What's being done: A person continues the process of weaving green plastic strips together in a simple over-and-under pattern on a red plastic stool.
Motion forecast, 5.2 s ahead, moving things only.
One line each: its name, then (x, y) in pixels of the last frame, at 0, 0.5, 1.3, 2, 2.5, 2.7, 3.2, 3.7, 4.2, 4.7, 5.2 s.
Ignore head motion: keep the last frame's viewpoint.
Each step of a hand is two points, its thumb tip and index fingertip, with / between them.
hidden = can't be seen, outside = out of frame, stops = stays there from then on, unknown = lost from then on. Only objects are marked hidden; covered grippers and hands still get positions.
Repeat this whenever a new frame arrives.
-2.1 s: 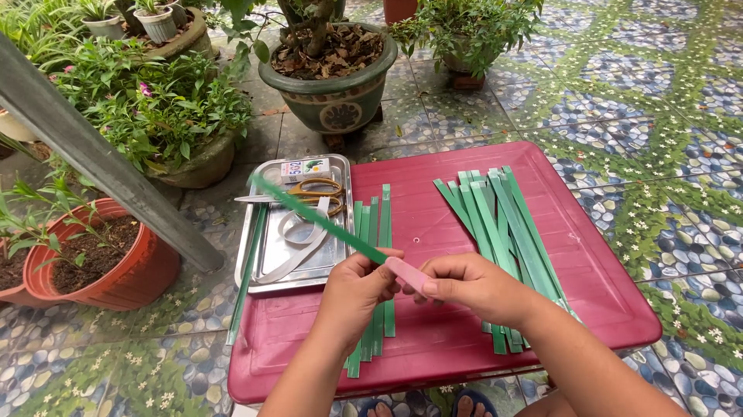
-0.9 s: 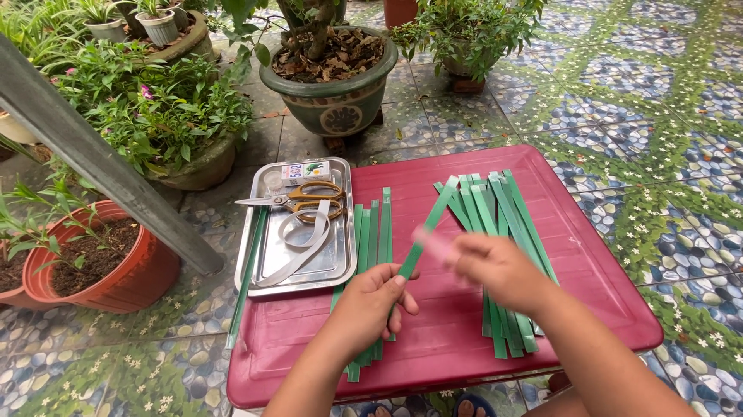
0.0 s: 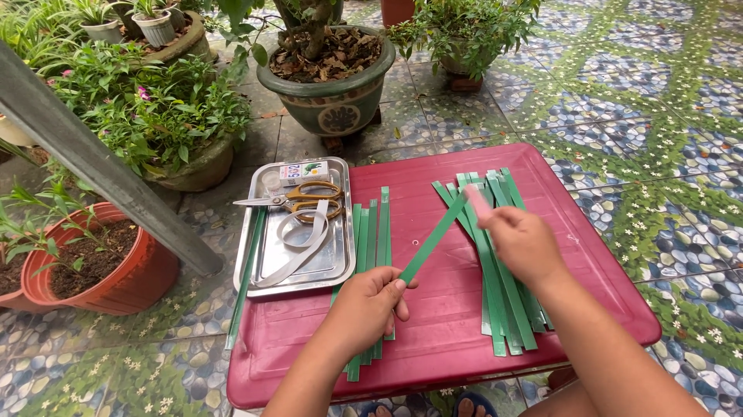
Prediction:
pink nail file: (481, 207) (459, 220) (472, 208) (430, 255) (437, 240) (432, 238) (421, 250) (418, 245) (478, 224) (466, 229) (443, 263)
green plastic strip: (423, 254) (425, 255) (412, 254) (406, 278) (403, 278) (398, 280) (402, 283) (412, 285) (487, 263) (463, 254) (469, 256)
dark green plastic strip: hidden hidden hidden hidden hidden hidden hidden hidden hidden (369, 264) (373, 240)
left hand: (400, 282)/(416, 289) (400, 283)/(417, 291) (390, 278)/(397, 294) (402, 276)/(417, 310) (401, 272)/(416, 308) (401, 275)/(409, 312) (405, 283)/(412, 314) (414, 287)/(432, 301) (380, 295)/(363, 280) (355, 297)/(356, 292) (363, 278)/(365, 261)
right hand: (487, 221)/(477, 227) (461, 229)/(466, 246) (481, 226)/(486, 247) (443, 266)/(439, 280) (445, 252)/(446, 268) (443, 247)/(439, 262) (433, 261)/(428, 274) (428, 261)/(414, 266) (481, 223)/(500, 249) (473, 232)/(482, 253) (454, 265)/(466, 277)

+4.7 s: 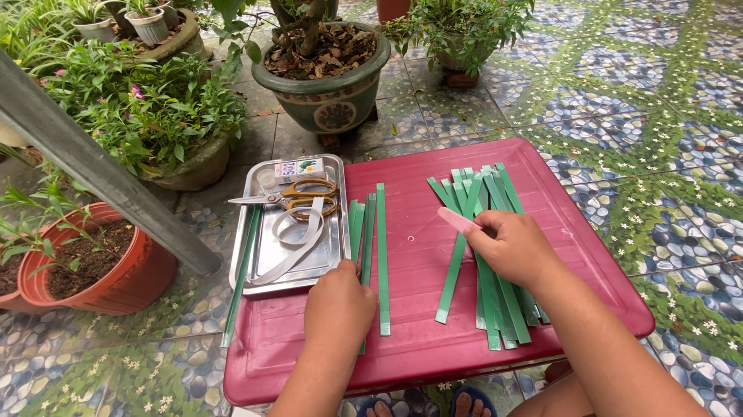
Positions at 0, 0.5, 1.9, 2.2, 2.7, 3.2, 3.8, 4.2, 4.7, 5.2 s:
pink nail file: (462, 225) (439, 258) (411, 259) (485, 189) (474, 201) (434, 230) (412, 259) (476, 192) (472, 198) (423, 233)
dark green plastic strip: (366, 261) (370, 237) (427, 234) (422, 233) (422, 238) (420, 246) (431, 233) (420, 234) (422, 243) (422, 240)
left hand: (352, 294)/(353, 289) (360, 275)/(362, 258) (389, 273)/(401, 282) (384, 271)/(400, 281) (385, 273)/(401, 282) (387, 274)/(401, 284) (392, 275)/(407, 288) (388, 273)/(402, 290) (393, 277)/(404, 296) (392, 277)/(404, 295)
right hand: (469, 227)/(478, 249) (450, 260)/(463, 273) (416, 264)/(418, 280) (494, 202)/(485, 216) (482, 213)/(473, 223) (440, 233)/(442, 253) (420, 259)/(426, 277) (488, 205)/(477, 220) (485, 213)/(473, 223) (435, 240)/(431, 256)

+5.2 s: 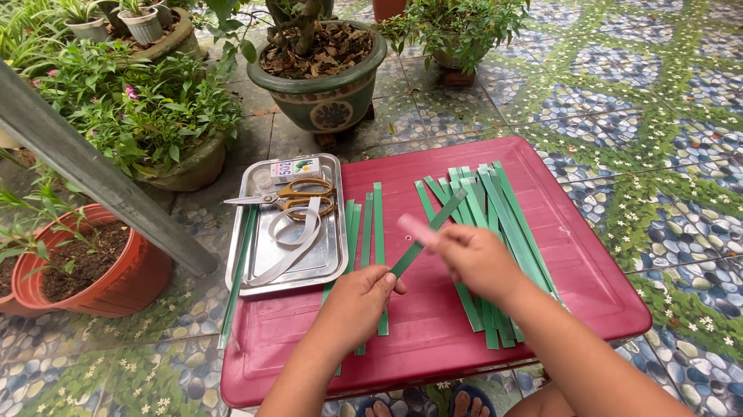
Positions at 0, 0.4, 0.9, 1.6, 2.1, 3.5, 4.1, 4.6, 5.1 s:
pink nail file: (421, 233) (419, 242) (478, 189) (413, 248) (417, 253) (450, 211) (414, 259) (468, 200) (414, 254)
dark green plastic strip: (420, 240) (427, 228) (430, 224) (415, 257) (430, 234) (425, 239) (427, 231) (417, 229) (427, 232)
left hand: (390, 277)/(402, 295) (390, 273)/(403, 291) (389, 272)/(405, 277) (417, 284)/(411, 274) (394, 278)/(413, 288) (390, 276)/(407, 288) (391, 275)/(404, 288) (392, 274)/(387, 293) (400, 275)/(420, 291)
right hand: (433, 239)/(429, 256) (433, 255)/(428, 265) (489, 200)/(479, 212) (423, 259)/(418, 265) (425, 258)/(430, 274) (451, 229)/(452, 239) (421, 264)/(431, 282) (473, 213)/(471, 230) (423, 263)/(425, 281)

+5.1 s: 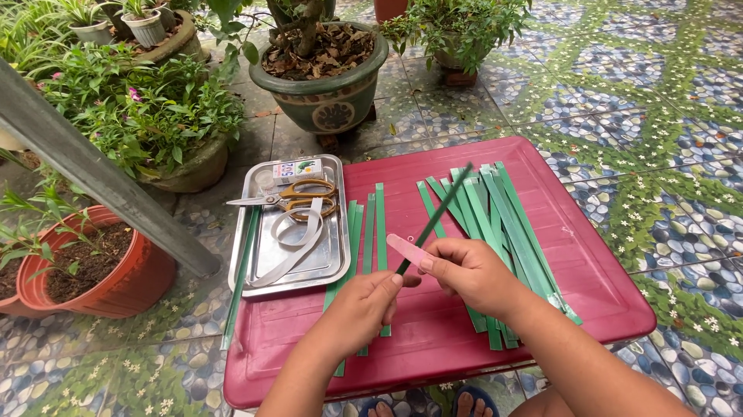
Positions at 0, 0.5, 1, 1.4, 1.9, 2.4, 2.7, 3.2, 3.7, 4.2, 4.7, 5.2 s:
pink nail file: (413, 254) (498, 182) (479, 194) (445, 218) (436, 251) (439, 260) (445, 256) (460, 270) (468, 245) (453, 263) (454, 325) (424, 309)
dark green plastic strip: (426, 232) (415, 249) (412, 251) (410, 254) (415, 262) (418, 270) (441, 287) (474, 296) (452, 274) stops
green plastic strip: (382, 258) (382, 258) (382, 258) (382, 258) (382, 258) (382, 258) (382, 258) (382, 258) (382, 258) (355, 272) (369, 288) (389, 302)
left hand: (400, 275)/(420, 291) (393, 282)/(411, 293) (395, 277)/(404, 300) (395, 282)/(402, 304) (403, 299)/(413, 320) (415, 316)/(431, 323) (422, 318)/(436, 320) (336, 290)/(342, 288) (387, 320)/(366, 307) (366, 305)/(357, 298) (361, 353)/(369, 346) (374, 345)/(390, 345)
right hand: (423, 262)/(425, 281) (504, 194)/(493, 210) (487, 208)/(478, 220) (451, 226)/(455, 246) (446, 262)/(452, 278) (447, 273)/(434, 285) (453, 264)/(449, 281) (464, 275)/(475, 279) (472, 255)/(480, 261) (459, 278)/(463, 287) (460, 332)/(469, 351) (431, 318)/(433, 335)

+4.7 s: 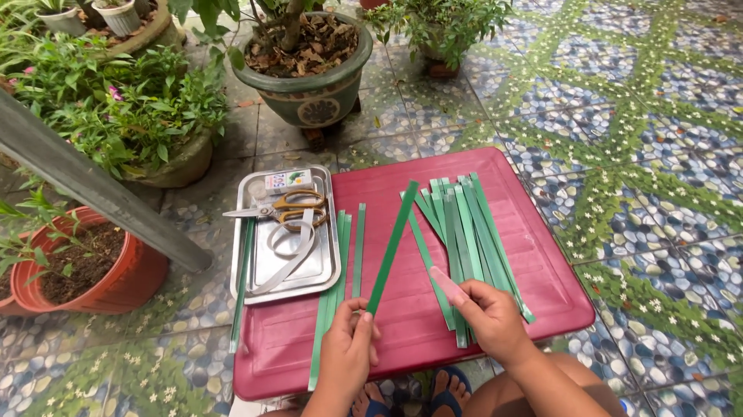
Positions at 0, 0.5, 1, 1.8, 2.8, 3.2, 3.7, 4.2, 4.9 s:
pink nail file: (450, 288) (425, 275) (424, 250) (466, 222) (495, 210) (413, 281) (421, 284) (431, 267) (428, 264)
green plastic strip: (390, 255) (411, 265) (422, 266) (424, 262) (426, 260) (432, 268) (432, 265) (426, 267) (434, 280)
left hand: (367, 315)/(373, 309) (379, 308)/(393, 307) (380, 309)/(391, 318) (373, 310)/(386, 310) (365, 309)/(385, 315) (379, 318)/(384, 320) (381, 319)/(388, 318) (373, 320)/(382, 321) (386, 326)/(392, 325)
right hand: (455, 295)/(463, 311) (431, 282)/(433, 297) (423, 256)/(442, 282) (477, 234)/(467, 251) (504, 224)/(490, 236) (418, 286)/(427, 306) (431, 295)/(435, 308) (441, 277)/(447, 297) (436, 273)/(431, 286)

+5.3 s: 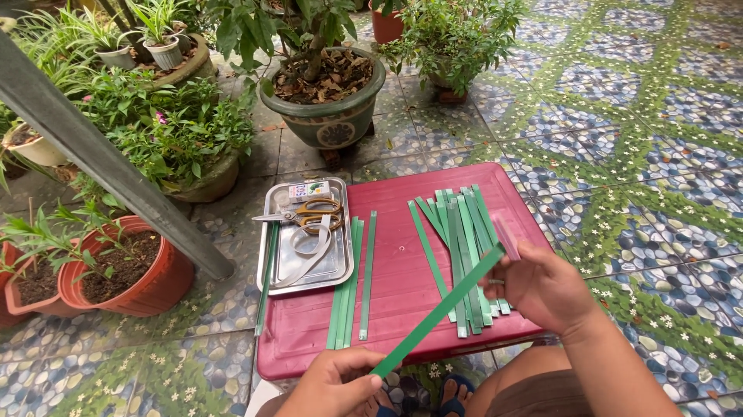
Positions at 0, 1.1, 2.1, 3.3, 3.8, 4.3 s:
pink nail file: (507, 241) (425, 297) (444, 267) (477, 246) (425, 288) (412, 316)
green plastic strip: (439, 313) (420, 319) (420, 301) (422, 293) (415, 308) (420, 307)
left hand: (381, 378)/(395, 364) (410, 347)/(425, 354) (388, 349)/(396, 357) (381, 348)/(393, 355) (392, 354)/(391, 348) (394, 354)/(389, 343)
right hand: (520, 247)/(507, 266) (432, 308)/(425, 317) (453, 278)/(447, 292) (489, 259)/(474, 270) (430, 297)/(427, 313) (424, 323)/(420, 337)

